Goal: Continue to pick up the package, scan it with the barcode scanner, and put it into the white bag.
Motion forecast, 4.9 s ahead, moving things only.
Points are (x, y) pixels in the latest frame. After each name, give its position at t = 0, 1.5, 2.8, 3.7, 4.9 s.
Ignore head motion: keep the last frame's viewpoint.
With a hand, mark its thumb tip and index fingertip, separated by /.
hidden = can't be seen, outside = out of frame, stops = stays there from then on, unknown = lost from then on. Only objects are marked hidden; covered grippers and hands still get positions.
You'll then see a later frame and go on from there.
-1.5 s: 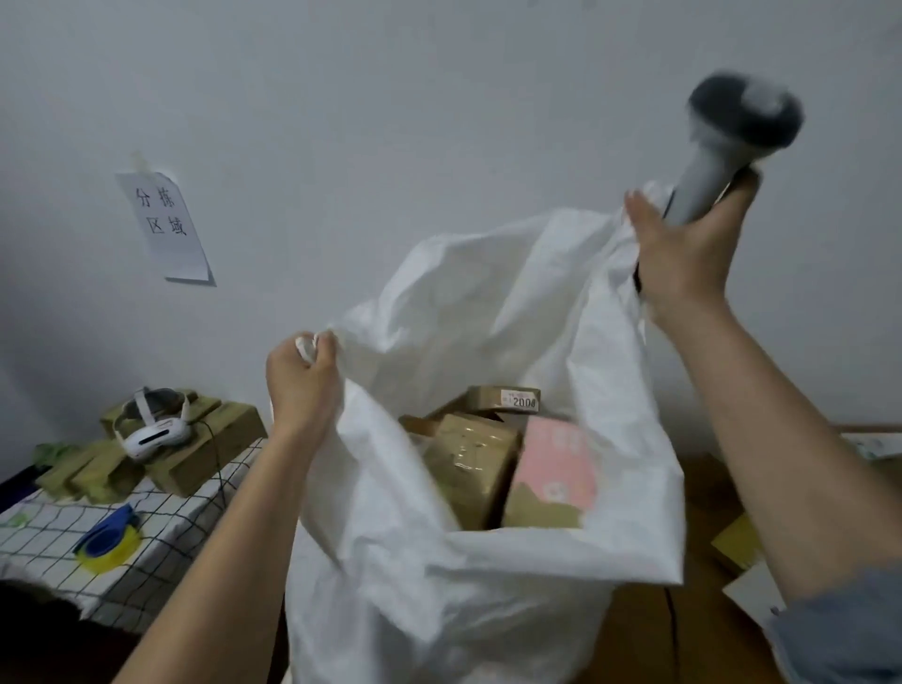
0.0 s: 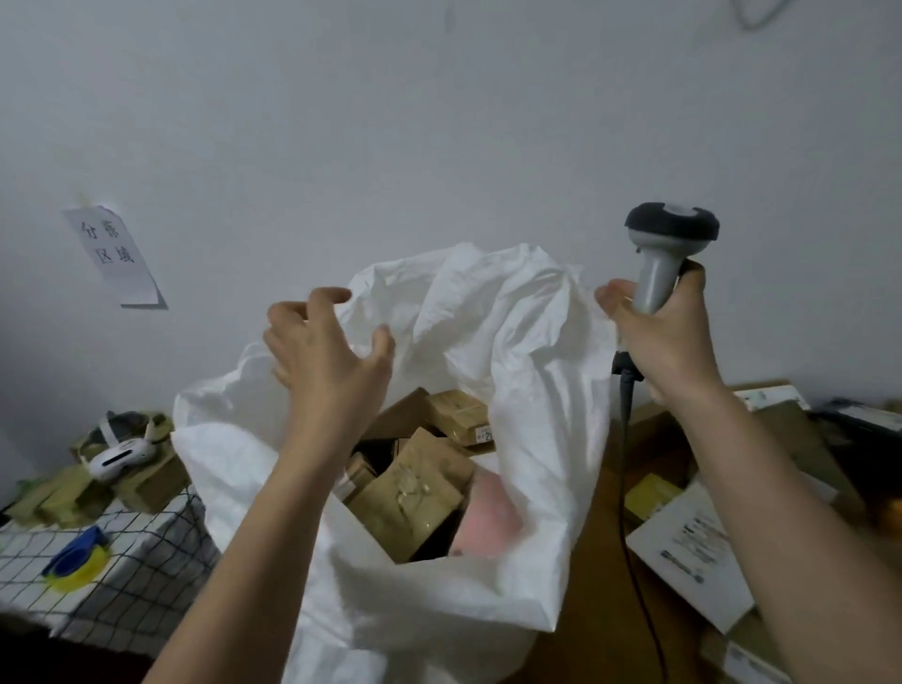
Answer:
grey barcode scanner: (660, 268) (743, 318) outside (880, 485) outside
large white woven bag: (416, 472) (362, 482) (373, 464) stops
white padded envelope: (698, 550) (698, 550) (698, 550) (682, 570) (710, 486)
left hand: (384, 321)/(345, 292) (542, 403)/(555, 359) (738, 471)/(762, 423) (681, 564)/(621, 520) (707, 521)/(695, 506)
right hand: (601, 285)/(652, 262) (691, 338)/(719, 310) (866, 394)/(882, 376) (847, 482)/(851, 476) outside

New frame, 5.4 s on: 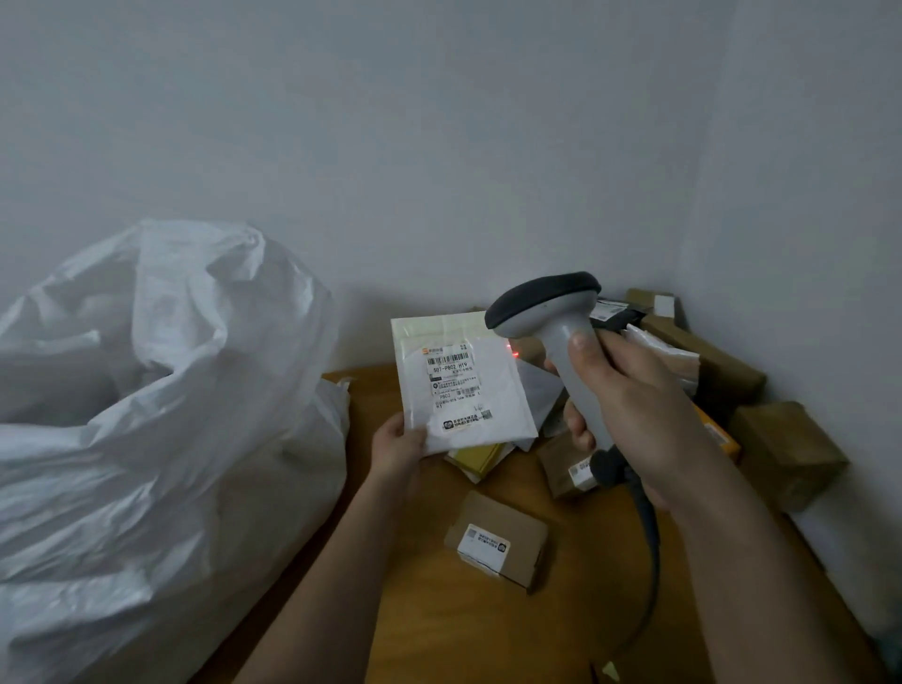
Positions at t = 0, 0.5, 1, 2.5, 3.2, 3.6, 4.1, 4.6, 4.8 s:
grey barcode scanner: (567, 341) (532, 281) (448, 231) (580, 389) (638, 404) (624, 395) (589, 395) (614, 354) (606, 351)
white padded envelope: (459, 382) (448, 312) (416, 269) (130, 393) stops
small brown cardboard box: (498, 537) (498, 537) (498, 537) (498, 537) (494, 564) (532, 480) (489, 413) (497, 406) (445, 392)
left hand: (425, 428)/(427, 414) (403, 373)/(406, 359) (357, 345)/(361, 325) (466, 474)/(462, 448) (533, 592)/(523, 509) (515, 433)/(532, 447) (473, 397)/(490, 398) (437, 411)/(446, 417) (416, 428)/(419, 435)
right hand: (572, 329)/(544, 355) (536, 263)/(510, 311) (444, 211)/(431, 268) (583, 374)/(567, 405) (637, 393)/(625, 412) (597, 399)/(607, 403) (552, 407)/(571, 402) (584, 362)/(598, 361) (599, 338)/(586, 366)

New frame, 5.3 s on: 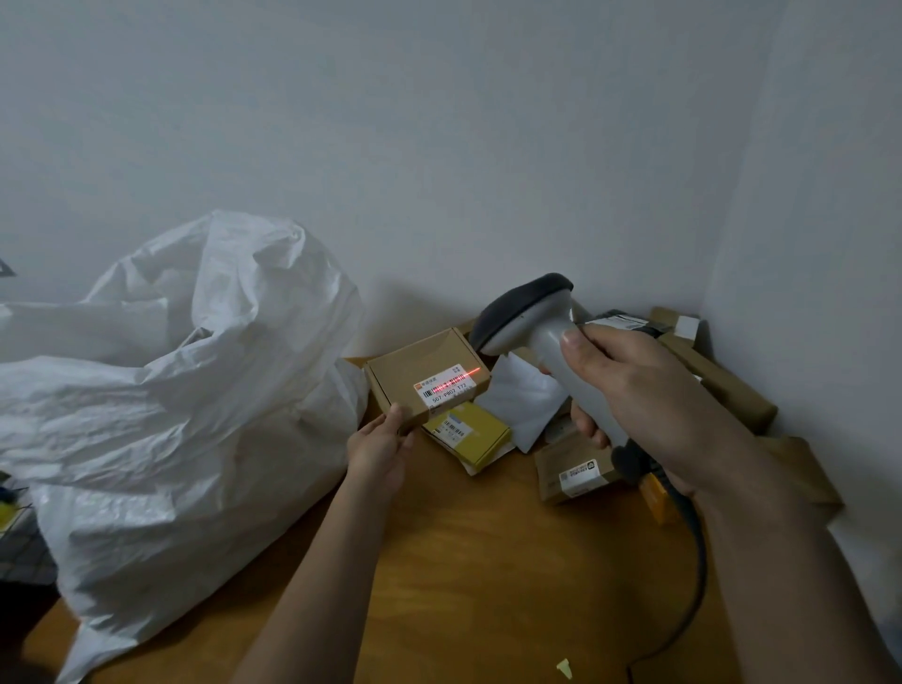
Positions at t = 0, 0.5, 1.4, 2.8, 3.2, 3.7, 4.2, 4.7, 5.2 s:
grey barcode scanner: (552, 341) (558, 308) (521, 330) (564, 358) (555, 378) (579, 370) (510, 355) (522, 329) (514, 320)
small brown cardboard box: (427, 377) (408, 322) (212, 353) stops
flat yellow box: (467, 432) (467, 432) (467, 432) (471, 439) (476, 394) (469, 395) (432, 387) (434, 378) (274, 264)
left hand: (398, 407)/(397, 416) (373, 355)/(373, 360) (329, 311)/(341, 312) (486, 468)/(487, 464) (498, 432)/(497, 422) (406, 410)/(411, 412) (402, 425)/(405, 422) (402, 416)/(405, 415) (240, 308)/(234, 328)
right hand: (561, 327)/(540, 363) (570, 294)/(547, 326) (528, 318)/(510, 339) (548, 353)/(550, 368) (514, 382)/(551, 381) (545, 370)/(570, 373) (513, 343)/(500, 375) (527, 315)/(513, 349) (516, 303)/(501, 333)

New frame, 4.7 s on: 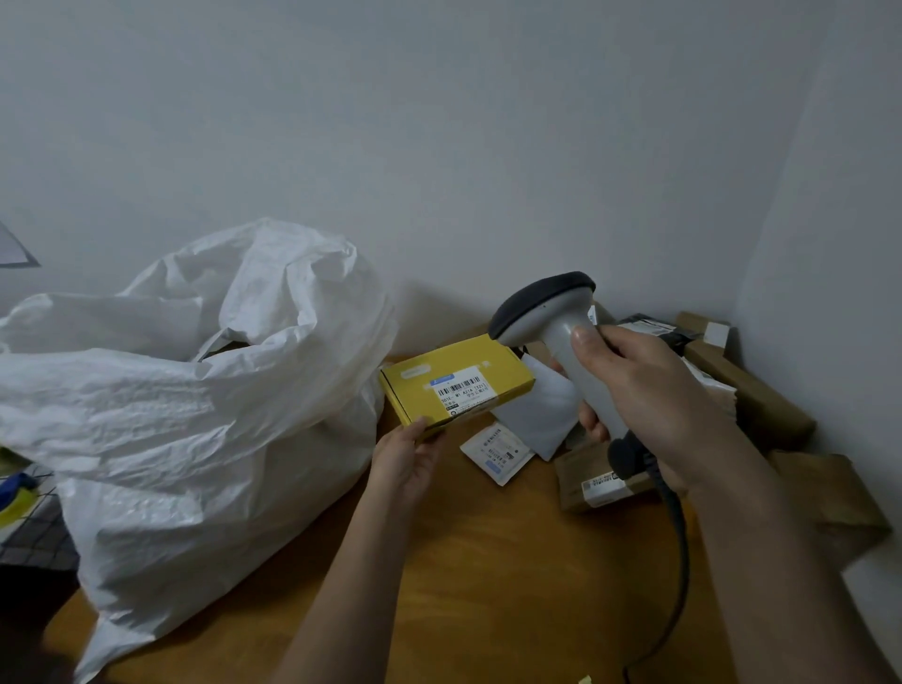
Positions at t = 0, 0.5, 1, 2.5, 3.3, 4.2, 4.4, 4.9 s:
grey barcode scanner: (567, 338) (556, 328) (511, 354) (585, 376) (565, 393) (562, 396) (571, 394) (591, 366)
flat yellow box: (457, 381) (300, 262) (273, 332) stops
small white plastic pouch: (496, 453) (496, 453) (496, 453) (495, 476) (483, 447) (522, 437) (512, 425) (484, 385)
left hand: (427, 421)/(428, 418) (270, 308)/(264, 329) (254, 339)/(226, 349) (501, 480)/(481, 465) (464, 466)/(461, 449) (500, 405)/(510, 403) (497, 402)/(459, 346) (460, 427)/(463, 417)
right hand: (574, 324)/(555, 359) (559, 311)/(540, 341) (514, 339)/(499, 366) (584, 367)/(576, 385) (535, 395)/(557, 394) (519, 429)/(562, 381) (534, 418)/(562, 388) (581, 353)/(575, 367)

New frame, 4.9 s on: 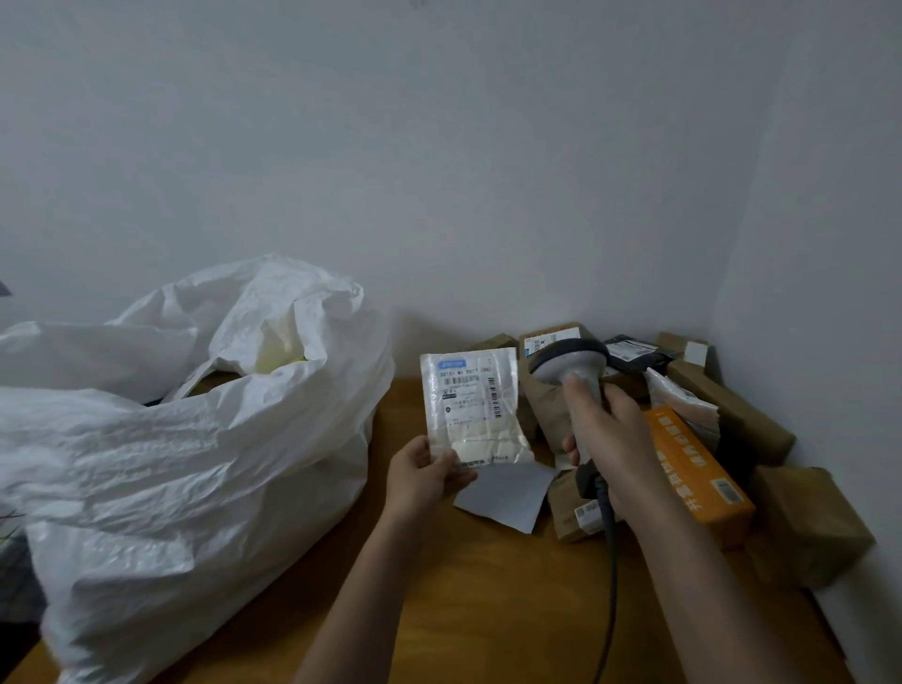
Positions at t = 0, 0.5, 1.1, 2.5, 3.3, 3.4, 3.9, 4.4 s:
grey barcode scanner: (581, 386) (559, 351) (559, 347) (531, 373) (587, 396) (593, 400) stops
small white plastic pouch: (474, 408) (453, 408) (458, 403) (246, 390) stops
grey plastic mailer: (506, 494) (506, 494) (506, 494) (506, 494) (506, 494) (507, 482) (507, 463) (494, 439)
left hand: (452, 450)/(455, 440) (439, 448)/(437, 437) (443, 441)/(441, 431) (346, 371)/(334, 363) (491, 536)/(497, 499) (488, 529)/(494, 485) (486, 481)/(488, 482) (447, 431)/(462, 424)
right hand: (571, 373)/(565, 388) (563, 339)/(538, 370) (561, 337)/(536, 367) (530, 359)/(516, 380) (586, 388)/(578, 408) (592, 393)/(584, 410) (592, 393)/(583, 408) (559, 408)/(580, 412)

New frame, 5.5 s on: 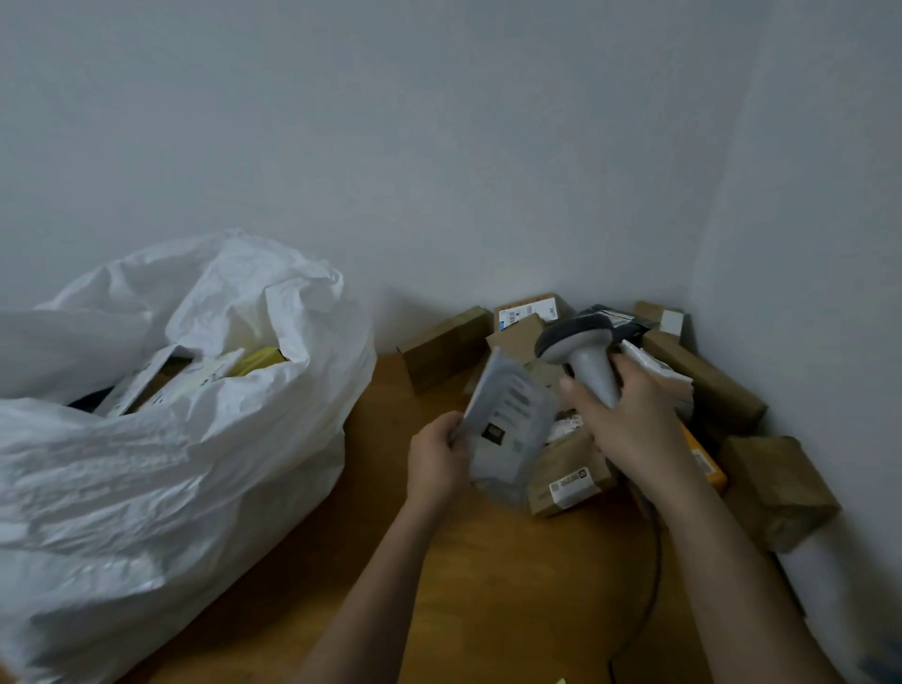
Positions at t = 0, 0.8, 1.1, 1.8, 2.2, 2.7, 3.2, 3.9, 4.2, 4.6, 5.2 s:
grey barcode scanner: (589, 367) (572, 363) (567, 362) (505, 383) (617, 374) (727, 368) (729, 383) (659, 395) (639, 406) (644, 389) (588, 389)
grey plastic mailer: (505, 429) (472, 420) (467, 411) (190, 313) (205, 368) stops
flat brown cardboard box: (571, 472) (571, 472) (571, 472) (571, 472) (571, 472) (583, 461) (586, 475) (550, 426) (522, 406) (514, 413) (479, 413)
left hand: (462, 431)/(478, 431) (437, 454)/(434, 440) (427, 449)/(423, 427) (178, 340)/(71, 341) (406, 369)/(383, 330) (625, 467)/(594, 415) (615, 487)/(578, 414) (511, 395)/(536, 400) (483, 402)/(499, 405) (433, 401)/(441, 394) (425, 439)/(420, 433)
right hand: (562, 376)/(579, 371) (578, 353)/(553, 380) (573, 352)/(550, 381) (504, 373)/(490, 392) (615, 356)/(601, 383) (725, 355)/(707, 372) (727, 370)/(712, 389) (622, 389)/(648, 398) (587, 419)/(632, 399) (605, 405)/(639, 389) (591, 380)/(570, 407)

